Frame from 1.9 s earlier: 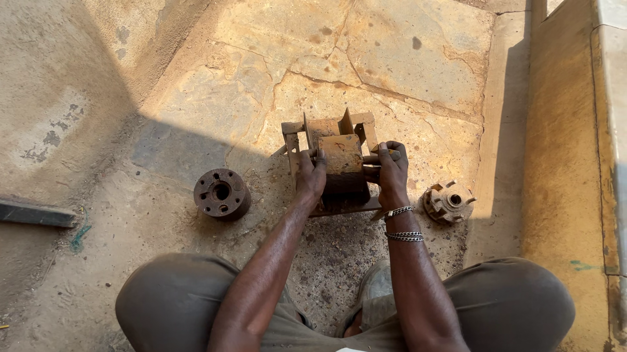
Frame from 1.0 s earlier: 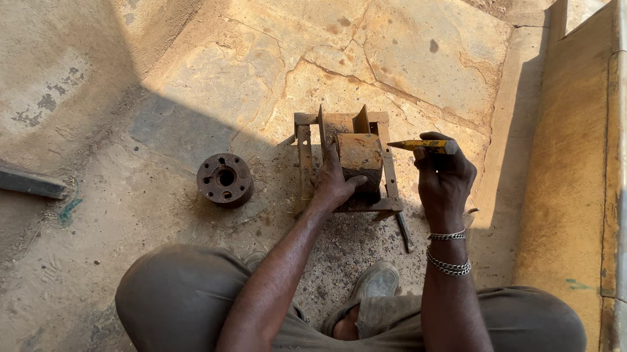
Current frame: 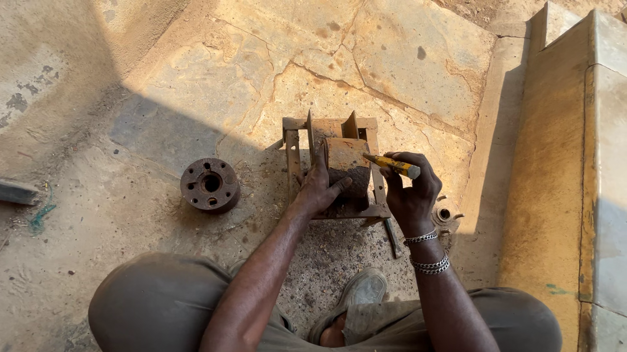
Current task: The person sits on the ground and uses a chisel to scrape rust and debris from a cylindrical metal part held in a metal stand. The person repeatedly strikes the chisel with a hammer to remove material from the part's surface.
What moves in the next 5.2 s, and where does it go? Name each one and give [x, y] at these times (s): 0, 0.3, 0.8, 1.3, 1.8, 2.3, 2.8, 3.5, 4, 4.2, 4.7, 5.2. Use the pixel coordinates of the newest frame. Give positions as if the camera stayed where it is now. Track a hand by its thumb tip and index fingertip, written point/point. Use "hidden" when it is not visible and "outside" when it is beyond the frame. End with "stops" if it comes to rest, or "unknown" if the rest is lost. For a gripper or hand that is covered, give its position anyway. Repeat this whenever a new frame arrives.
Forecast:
yellow chisel: [393, 164] [384, 164] [381, 159] [375, 157] [376, 157] [381, 154] [383, 155] [365, 160] [360, 158] [345, 155] [347, 151] [352, 147]
right hand: [380, 164]/[391, 155] [373, 165]/[382, 156] [367, 158]/[375, 149] [361, 157]/[368, 148] [361, 156]/[368, 149] [367, 153]/[375, 145] [369, 153]/[378, 148] [353, 158]/[358, 149] [346, 159]/[352, 148] [345, 159]/[344, 149] [344, 156]/[348, 148] [349, 153]/[353, 143]

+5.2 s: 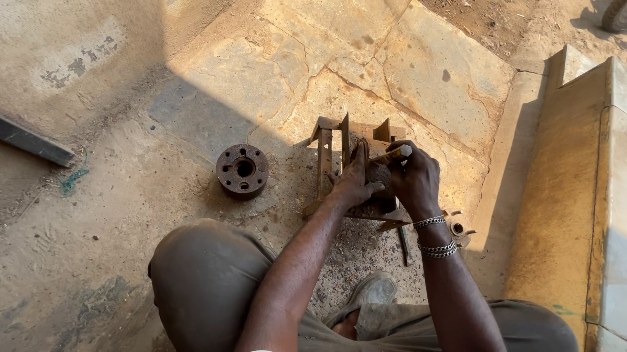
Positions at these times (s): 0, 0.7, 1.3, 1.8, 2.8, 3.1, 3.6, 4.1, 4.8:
yellow chisel: [393, 155] [390, 150] [400, 155] [406, 158] [407, 150] [409, 140] [409, 145] [405, 156] [408, 162]
right hand: [389, 161]/[395, 152] [384, 150]/[389, 143] [395, 153]/[402, 146] [393, 158]/[402, 150] [395, 146]/[404, 139] [398, 138]/[405, 132] [393, 143]/[404, 134] [391, 153]/[398, 146] [392, 161]/[401, 154]

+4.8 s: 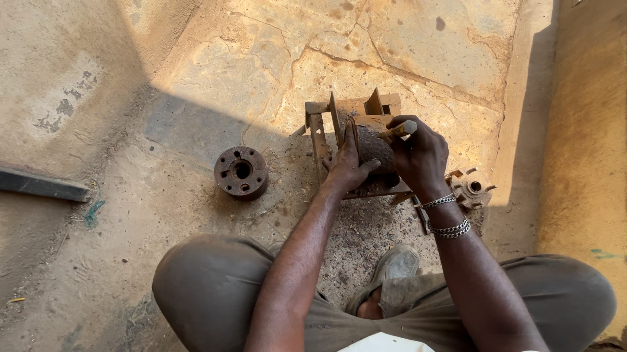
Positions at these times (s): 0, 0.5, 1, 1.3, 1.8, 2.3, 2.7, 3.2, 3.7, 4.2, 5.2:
yellow chisel: [398, 131] [440, 145] [454, 133] [438, 137] [420, 144] [424, 145] [441, 141] [415, 134] stops
left hand: [379, 162]/[343, 120] [371, 149]/[362, 124] [419, 212]/[418, 204] [353, 164]/[354, 138] [367, 168]/[347, 120] [371, 144]/[356, 105] [368, 162]/[347, 127] stops
right hand: [381, 133]/[389, 124] [450, 130]/[442, 139] [471, 121]/[458, 127] [442, 131]/[444, 126] [400, 142]/[419, 133] [409, 146]/[417, 135] [424, 143]/[437, 132] [406, 136]/[413, 127] [406, 140]/[412, 127] [407, 142]/[413, 130] [397, 140]/[402, 128]

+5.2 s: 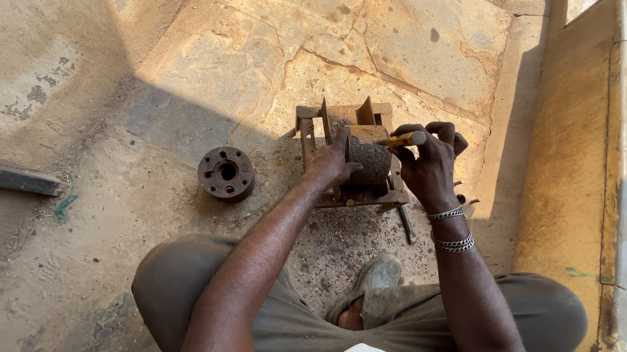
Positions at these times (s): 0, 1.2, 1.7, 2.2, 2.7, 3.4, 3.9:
yellow chisel: [403, 140] [405, 133] [420, 130] [417, 124] [421, 123] [424, 123] [424, 130]
right hand: [385, 144]/[391, 133] [396, 141]/[402, 129] [403, 138]/[409, 127] [400, 131]/[406, 121] [399, 127]/[407, 118] [411, 118]/[420, 120] [405, 121]/[415, 126]

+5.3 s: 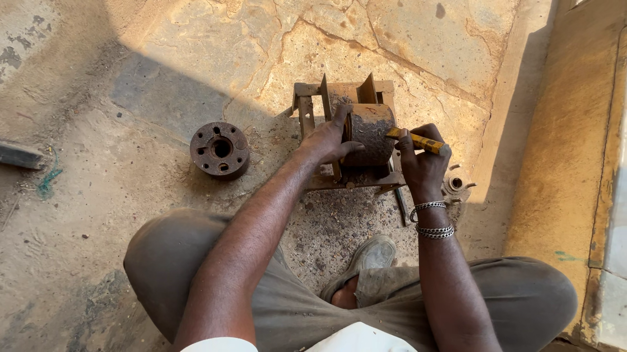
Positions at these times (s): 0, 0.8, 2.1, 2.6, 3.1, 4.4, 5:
rusty cylindrical metal rotor: [370, 135] [374, 132] [370, 135] [361, 142] [355, 144] [365, 130] [364, 131]
yellow chisel: [418, 142] [430, 144] [443, 137] [417, 138] [407, 141] [384, 141] [388, 133]
left hand: [365, 145]/[347, 100] [341, 145]/[346, 131] [325, 135]/[323, 122] [346, 158]/[328, 107] [347, 150]/[330, 124] [354, 149]/[343, 100] [352, 150]/[346, 101]
right hand: [403, 130]/[410, 138] [416, 132]/[421, 140] [437, 126]/[438, 120] [417, 129]/[410, 126] [410, 132]/[407, 125] [367, 141]/[378, 130] [371, 134]/[381, 125]

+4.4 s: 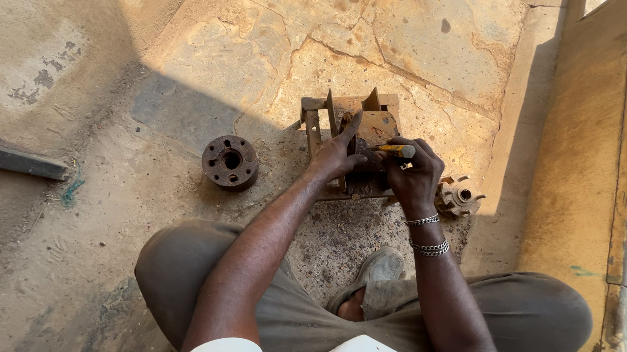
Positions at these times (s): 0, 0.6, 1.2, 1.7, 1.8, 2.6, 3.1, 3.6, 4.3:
yellow chisel: [393, 150] [397, 142] [391, 143] [387, 147] [393, 145] [398, 148] [402, 150] [400, 151] [408, 142]
right hand: [376, 150]/[387, 140] [381, 144]/[390, 135] [378, 145]/[385, 136] [380, 148]/[389, 140] [384, 146]/[392, 138] [383, 146]/[389, 138] [387, 145]/[394, 138] [384, 148]/[391, 141] [392, 140]/[400, 133]

